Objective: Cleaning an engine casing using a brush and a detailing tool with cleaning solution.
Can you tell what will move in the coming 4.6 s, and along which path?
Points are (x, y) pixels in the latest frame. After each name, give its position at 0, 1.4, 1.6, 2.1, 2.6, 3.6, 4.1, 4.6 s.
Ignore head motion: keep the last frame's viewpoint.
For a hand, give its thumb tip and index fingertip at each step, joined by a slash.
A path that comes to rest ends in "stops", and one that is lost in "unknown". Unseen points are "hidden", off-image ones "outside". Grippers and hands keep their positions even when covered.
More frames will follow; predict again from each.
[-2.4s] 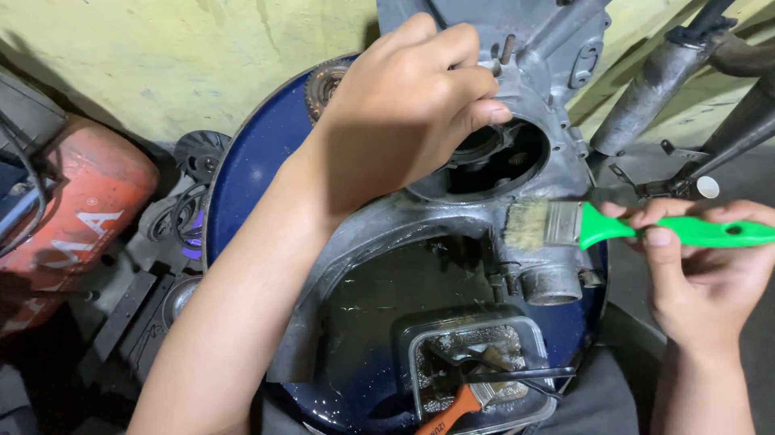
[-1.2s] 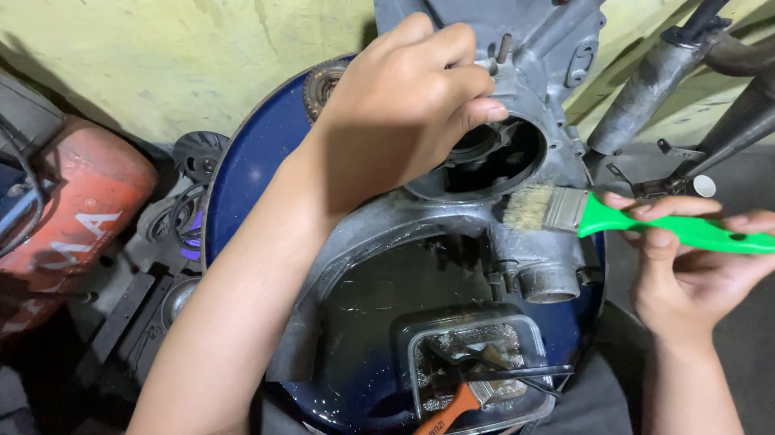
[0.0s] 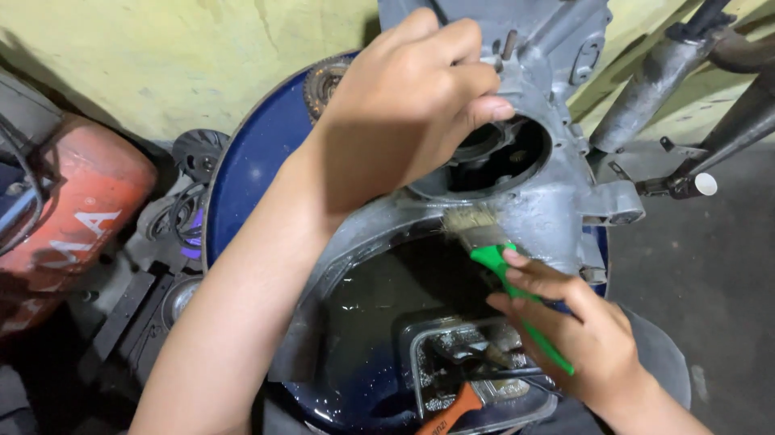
green-handled paintbrush: (509, 278) (537, 237) (518, 223) (495, 157) (543, 185) (539, 302) (575, 269) (580, 265)
right hand: (506, 312)/(510, 297) (532, 275)/(538, 273) (537, 272)/(510, 254) (506, 172)/(515, 149) (570, 199)/(563, 194) (520, 351)/(523, 297) (595, 308)/(553, 295) (581, 307)/(568, 290)

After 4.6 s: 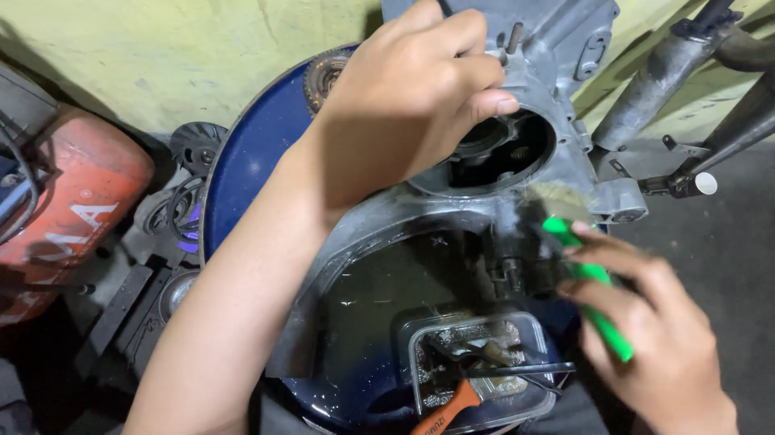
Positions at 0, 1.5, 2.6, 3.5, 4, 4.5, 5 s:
green-handled paintbrush: (581, 263) (585, 276) (558, 274) (520, 305) (462, 284) (486, 283) (434, 280)
right hand: (581, 306)/(569, 288) (584, 333)/(568, 301) (536, 333)/(536, 284) (504, 357)/(504, 311) (454, 306)/(442, 319) (469, 316)/(467, 278) (418, 332)/(411, 287)

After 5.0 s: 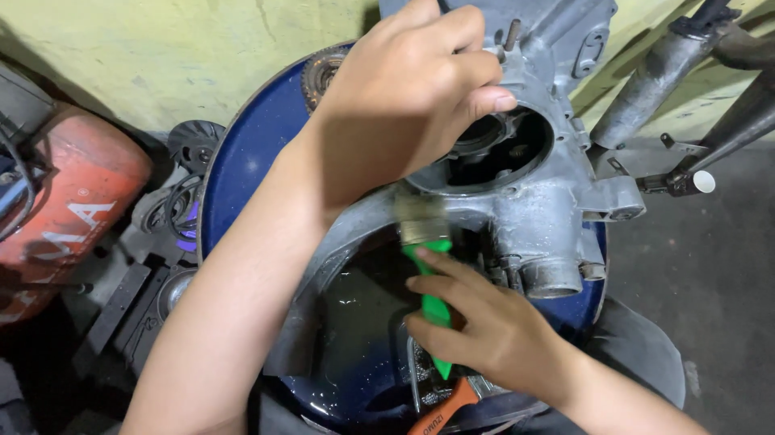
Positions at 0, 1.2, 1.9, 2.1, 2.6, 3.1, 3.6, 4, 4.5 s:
green-handled paintbrush: (432, 278) (473, 297) (437, 273) (495, 301) (568, 297) (572, 272) (565, 275) (572, 288) (542, 300)
right hand: (416, 329)/(409, 285) (465, 326)/(454, 330) (433, 312)/(417, 282) (480, 335)/(477, 295) (540, 333)/(531, 319) (567, 309)/(542, 306) (554, 315)/(535, 308) (565, 327)/(543, 309) (513, 328)/(521, 301)

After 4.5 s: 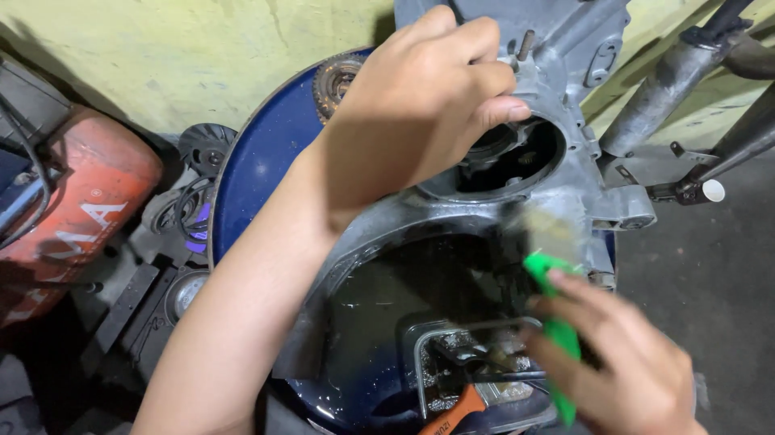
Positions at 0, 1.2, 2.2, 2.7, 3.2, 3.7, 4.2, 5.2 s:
green-handled paintbrush: (553, 308) (526, 285) (541, 273) (490, 297) (478, 307) (591, 311) (675, 260) (632, 327)
right hand: (524, 336)/(533, 309) (503, 328)/(506, 292) (510, 303)/(517, 284) (490, 322)/(469, 331) (468, 339)/(461, 338) (587, 352)/(590, 358) (755, 274)/(754, 255) (644, 326)/(685, 325)

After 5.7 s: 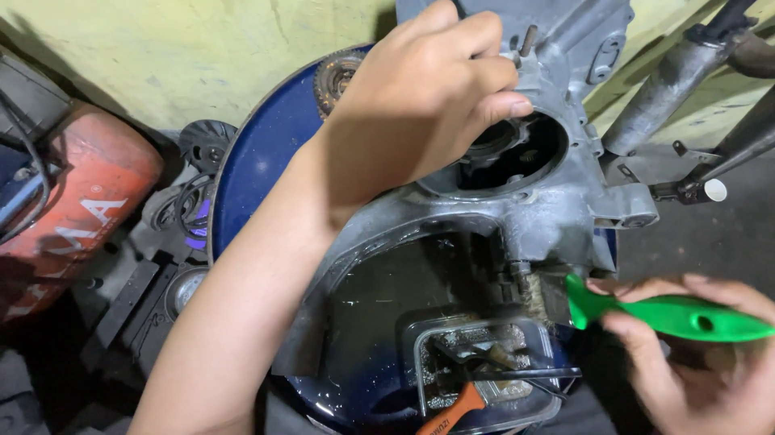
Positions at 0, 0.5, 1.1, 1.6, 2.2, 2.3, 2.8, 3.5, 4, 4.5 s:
green-handled paintbrush: (630, 311) (606, 291) (592, 274) (565, 307) (580, 367) (565, 361) (563, 367) (598, 355) (568, 356) (563, 367)
right hand: (611, 325)/(689, 286) (580, 304)/(664, 234) (582, 289)/(629, 218) (554, 343)/(570, 291) (543, 415)/(558, 374) (536, 423)/(546, 388) (620, 361)/(580, 354) (627, 399)/(610, 358) (590, 391)/(569, 370) (578, 403)/(569, 382)

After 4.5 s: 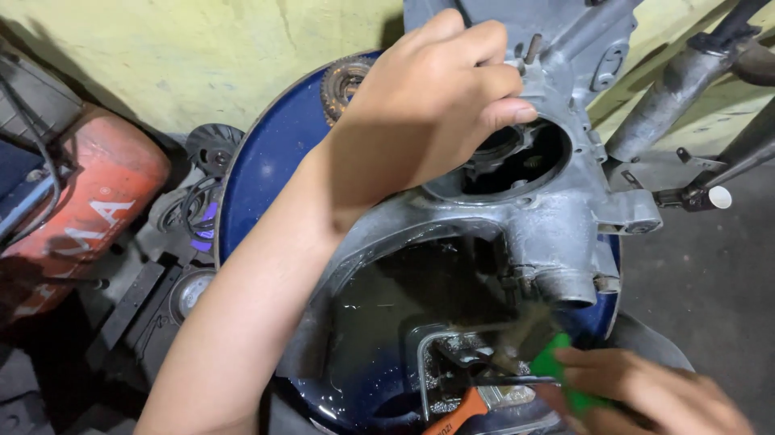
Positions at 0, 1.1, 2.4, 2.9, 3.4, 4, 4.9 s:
green-handled paintbrush: (564, 372) (649, 238) (664, 240) (612, 270) (515, 271) (523, 269) (552, 265)
right hand: (579, 408)/(571, 387) (667, 249)/(729, 235) (694, 251)/(725, 239) (598, 285)/(674, 286) (512, 313)/(542, 293) (515, 305)/(556, 299) (544, 289)/(582, 284)

